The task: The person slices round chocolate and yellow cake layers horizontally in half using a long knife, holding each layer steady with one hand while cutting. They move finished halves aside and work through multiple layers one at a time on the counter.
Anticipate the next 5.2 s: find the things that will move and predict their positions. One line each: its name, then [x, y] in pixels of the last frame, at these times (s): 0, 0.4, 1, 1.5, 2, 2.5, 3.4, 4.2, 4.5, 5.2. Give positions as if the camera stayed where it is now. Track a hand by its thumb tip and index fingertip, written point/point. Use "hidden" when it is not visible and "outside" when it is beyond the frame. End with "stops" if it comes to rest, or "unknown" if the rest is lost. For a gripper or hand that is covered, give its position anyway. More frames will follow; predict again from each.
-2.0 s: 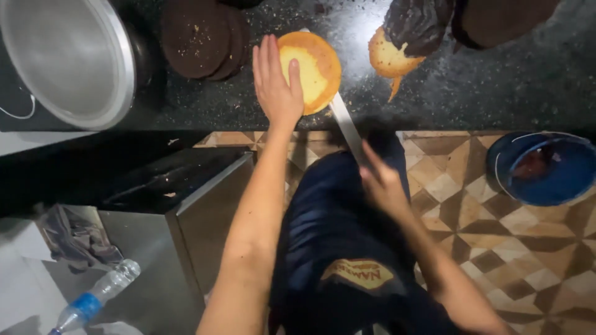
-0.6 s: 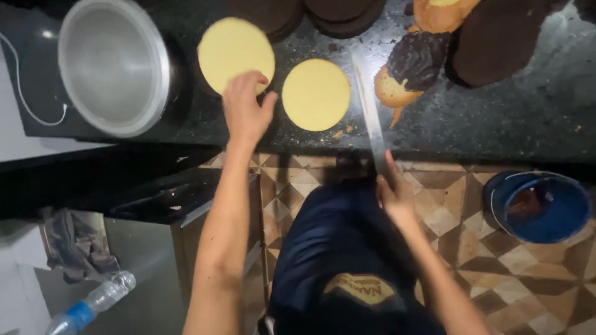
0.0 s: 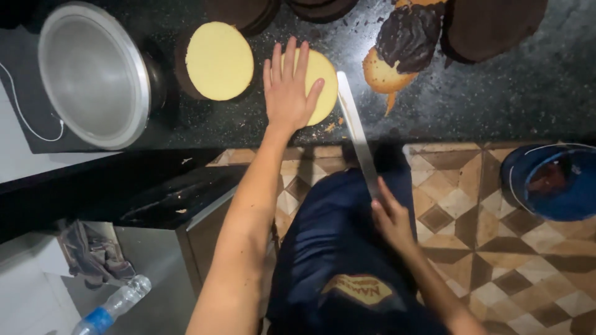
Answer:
long steel cake knife: [358, 140] [343, 120] [338, 127] [322, 143] [328, 155] [364, 177] hidden hidden hidden hidden
small yellow cake base: [304, 87] [304, 86] [306, 93] [308, 93] [316, 91] [323, 81] [306, 98] outside stops
small yellow cake top layer: [219, 61] [219, 61] [219, 61] [219, 61] [219, 61] [233, 46] [305, 94] outside stops
large brown-crusted yellow cake: hidden hidden hidden hidden hidden outside outside outside outside [298, 82]
left hand: [321, 81]/[304, 43] [310, 76]/[282, 50] [310, 80]/[284, 52] [299, 79]/[271, 62] [303, 82]/[274, 71] [245, 63]/[244, 71] [296, 91]/[283, 88] outside outside [284, 77]/[266, 57]
right hand: [373, 198]/[380, 172] [361, 181]/[365, 155] [359, 184]/[363, 156] [345, 186]/[345, 160] [352, 193]/[349, 166] [415, 220]/[406, 193] unknown

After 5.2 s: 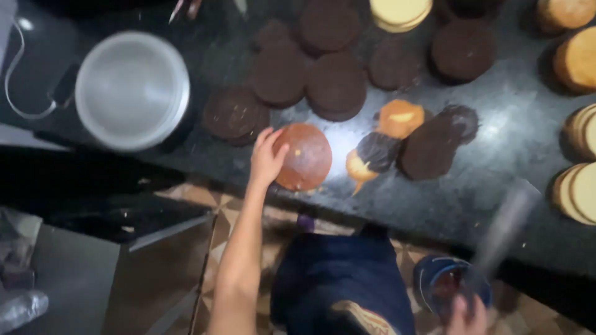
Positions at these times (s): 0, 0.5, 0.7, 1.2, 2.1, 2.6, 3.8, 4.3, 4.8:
long steel cake knife: hidden [328, 163] [327, 190] [310, 197] [346, 162] [343, 175] [338, 166] [326, 165] [317, 212]
large brown-crusted yellow cake: [300, 156] [295, 156] [296, 158] [299, 158] [296, 157] [297, 153] [294, 151] [291, 167] [292, 169]
left hand: [289, 149]/[280, 130] [308, 160]/[287, 131] [307, 158]/[286, 131] [304, 156]/[285, 130] [331, 166]/[317, 138] [296, 160]/[275, 140] [299, 181]/[301, 161] [300, 157]/[282, 132] [305, 161]/[298, 136]

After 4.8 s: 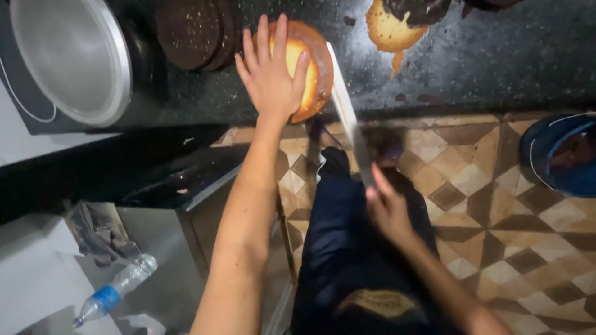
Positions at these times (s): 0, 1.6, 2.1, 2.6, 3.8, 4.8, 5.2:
long steel cake knife: [348, 116] [338, 64] [340, 69] [338, 113] [307, 120] [366, 68] [378, 75]
large brown-crusted yellow cake: [290, 72] [288, 55] [288, 51] [298, 55] [304, 52] [294, 43] [304, 56]
left hand: [306, 51]/[281, 15] [298, 38]/[272, 7] [292, 51]/[243, 28] [298, 29]/[276, 18] [301, 35]/[266, 17] [315, 30]/outside [314, 30]/[278, 2]
right hand: [370, 183]/[374, 154] [354, 113]/[356, 78] [350, 105]/[354, 71] [351, 179]/[357, 150] [329, 164]/[329, 136] [379, 142]/[392, 114] [383, 141]/[394, 114]

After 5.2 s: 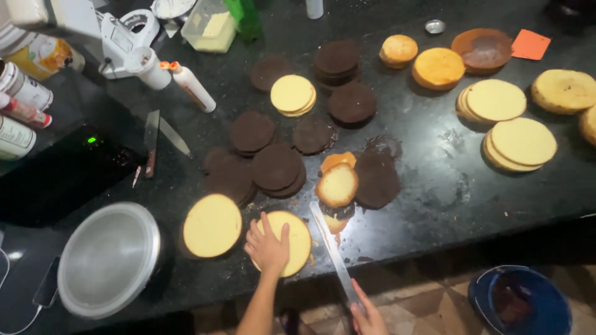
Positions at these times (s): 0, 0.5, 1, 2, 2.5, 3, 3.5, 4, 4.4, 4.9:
long steel cake knife: [333, 253] [330, 242] [320, 239] [319, 227] [316, 263] [320, 243] [316, 278] [320, 272] [305, 285] [304, 329]
large brown-crusted yellow cake: [280, 243] [284, 242] [284, 244] [288, 240] [289, 239] [286, 230] [290, 238] [291, 236] [294, 239] [299, 237]
left hand: [286, 227]/[263, 213] [292, 232]/[267, 214] [298, 232]/[278, 212] [289, 238]/[259, 223] [292, 230]/[270, 214] [286, 245]/[251, 240] [294, 232]/[273, 214] [289, 233]/[266, 217] [291, 236]/[270, 220] [268, 247]/[246, 238]
right hand: [352, 306]/[354, 281] [349, 299]/[351, 273] [341, 297]/[341, 271] [342, 281]/[341, 256] [333, 307]/[334, 282] [339, 290]/[338, 264] outside/[340, 316] [342, 324]/[340, 294] [325, 325]/[322, 298] outside

